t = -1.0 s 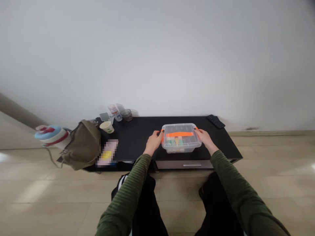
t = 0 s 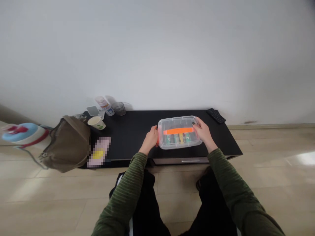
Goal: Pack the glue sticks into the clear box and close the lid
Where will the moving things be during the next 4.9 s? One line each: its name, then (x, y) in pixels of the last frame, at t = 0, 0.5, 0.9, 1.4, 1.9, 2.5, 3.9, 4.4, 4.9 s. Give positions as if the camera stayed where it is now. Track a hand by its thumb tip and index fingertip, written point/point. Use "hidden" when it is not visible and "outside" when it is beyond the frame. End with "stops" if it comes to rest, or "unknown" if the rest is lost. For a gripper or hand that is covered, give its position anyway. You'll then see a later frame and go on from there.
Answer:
clear box with orange latches: (178, 136) (170, 132) (170, 131) (167, 132) (166, 130) (157, 128) (164, 121) stops
clear lid with orange handle: (194, 126) (210, 121) (201, 124) stops
yellow glue stick: (181, 138) (174, 133) (174, 133) (174, 133) (172, 127) (168, 118) (182, 140) (189, 145) (190, 139)
green glue stick: (168, 139) (160, 132) stops
green glue stick: (176, 138) (170, 133) (170, 133) (170, 133) (168, 126) (164, 116) (180, 142) (184, 144) (188, 137)
green glue stick: (187, 137) (178, 132) (178, 132) (178, 132) (175, 125) (170, 115) (184, 136) (186, 139) (193, 135)
yellow glue cap: hidden hidden hidden hidden hidden hidden (178, 133) (174, 120) (170, 108)
left hand: (157, 130)/(158, 127) (147, 129)/(149, 128) (149, 128)/(152, 124) (158, 135)/(160, 130) (156, 136)/(159, 129) (151, 132)/(153, 124) (173, 129)/(174, 131) (180, 133)/(178, 134) (181, 135)/(181, 131)

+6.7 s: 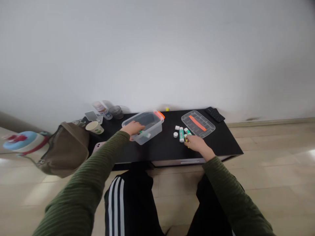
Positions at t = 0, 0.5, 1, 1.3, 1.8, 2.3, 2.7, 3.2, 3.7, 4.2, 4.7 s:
green glue stick: (141, 132) (179, 141) (189, 135) (186, 136) stops
yellow glue cap: (167, 109) (167, 109) (167, 109) (167, 109) (167, 109) (166, 110) (169, 124) (172, 123) stops
left hand: (142, 131)/(142, 129) (174, 139)/(176, 138) (171, 136)/(171, 132) (173, 138)/(172, 130) (180, 150)/(178, 136) (176, 152)/(173, 139) (177, 151)/(176, 139) (165, 134)/(162, 123) (163, 134)/(160, 126) (167, 131)/(167, 153) (164, 124)/(166, 140)
right hand: (185, 143)/(186, 142) (179, 137)/(176, 141) (196, 133)/(195, 128) (191, 135)/(191, 130) (171, 117)/(170, 113) (166, 112)/(166, 111) (173, 125)/(170, 126) (184, 135)/(180, 134) (197, 140)/(193, 140) (187, 136)/(189, 155) (187, 129)/(188, 144)

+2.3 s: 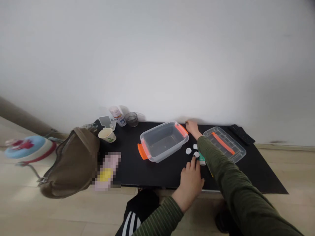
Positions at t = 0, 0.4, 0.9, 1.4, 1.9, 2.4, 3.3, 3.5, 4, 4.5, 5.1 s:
green glue stick: (220, 156) (220, 156) (220, 156) (220, 156) (220, 156) (220, 156) (213, 151) (212, 149) (214, 144) (207, 156) (213, 161)
yellow glue cap: (187, 123) (190, 139) (195, 139) stops
white glue cap: (188, 151) (188, 151) (188, 151) (188, 151) (188, 151) (188, 151) (189, 149) (189, 149) (196, 145) (197, 145) (204, 147)
left hand: (203, 180)/(199, 161) (206, 179)/(203, 161) (194, 156)/(190, 142) (190, 155)/(185, 143) (205, 157)/(204, 188) (194, 144)/(198, 165) (189, 155)/(191, 151) (188, 154)/(190, 150) (198, 146)/(197, 142) (201, 147)/(196, 145) (210, 149)/(204, 148)
right hand: (186, 124)/(185, 123) (194, 141)/(190, 141) (214, 159)/(208, 156) (230, 168)/(224, 166) (238, 172)/(236, 196) (221, 152)/(222, 174) (216, 155)/(216, 156) (216, 154)/(216, 155) (218, 151)/(216, 148) (212, 164)/(207, 157) (213, 161)/(209, 161)

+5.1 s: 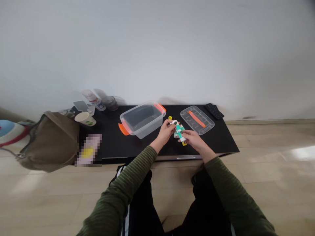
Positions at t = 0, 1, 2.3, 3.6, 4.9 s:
green glue stick: (184, 132) (184, 132) (179, 127) (190, 129) hidden
green glue stick: (180, 132) (189, 128) stops
white glue cap: (174, 123) (187, 124) hidden hidden hidden
white glue cap: hidden (171, 132) (171, 123) (186, 125) hidden
left hand: (177, 123)/(173, 123) (168, 133)/(172, 131) (169, 122)/(169, 122) (169, 126)/(173, 121) (170, 131)/(172, 127)
right hand: (179, 132)/(177, 133) (192, 132)/(192, 130) (181, 132)/(181, 128) (192, 133)/(193, 132) (176, 131)/(179, 129)

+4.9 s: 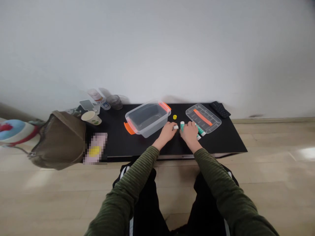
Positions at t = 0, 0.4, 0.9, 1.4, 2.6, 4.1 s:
yellow glue stick: (193, 139) (193, 139) (193, 139) (193, 139) (193, 139) (186, 137)
green glue stick: (182, 127) (181, 127) (180, 126) (187, 127) (186, 134) (188, 135)
yellow glue cap: (175, 117) (175, 117) (175, 117) (175, 117) (175, 117) (178, 124)
white glue cap: (176, 127) (171, 126) (173, 122) (175, 122) (179, 131) (184, 128)
left hand: (175, 130)/(177, 126) (173, 128)/(172, 125) (172, 120)/(173, 122) (174, 119)/(174, 122) (179, 132)/(185, 130) (179, 123)/(180, 123)
right hand: (181, 130)/(184, 128) (180, 130)/(183, 128) (180, 131)/(181, 128) (188, 132)/(186, 126) (187, 138)/(185, 134) (185, 138)/(186, 136)

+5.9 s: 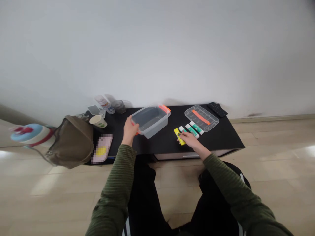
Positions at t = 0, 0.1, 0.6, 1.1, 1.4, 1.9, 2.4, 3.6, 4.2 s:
clear box with orange latches: (150, 121) (151, 123) (161, 132) (163, 132) (163, 132) stops
yellow glue stick: (180, 137) (180, 136) (170, 124) (154, 142) (153, 145) stops
green glue stick: (184, 131) (184, 131) (184, 131) (184, 131) (184, 131) (187, 135) (191, 134) (157, 142) (157, 142)
yellow glue cap: (176, 131) (177, 130) (168, 118) hidden hidden hidden hidden hidden hidden
left hand: (137, 125)/(131, 115) (136, 128)/(131, 118) (146, 139)/(141, 127) (148, 138)/(142, 127) stops
right hand: (177, 135)/(178, 137) (178, 133)/(178, 135) (172, 130)/(170, 121) (159, 148)/(157, 144) (157, 129)/(154, 128) (189, 136)/(188, 132) (192, 137)/(193, 136) (166, 128)/(164, 127) (192, 136)/(193, 133)

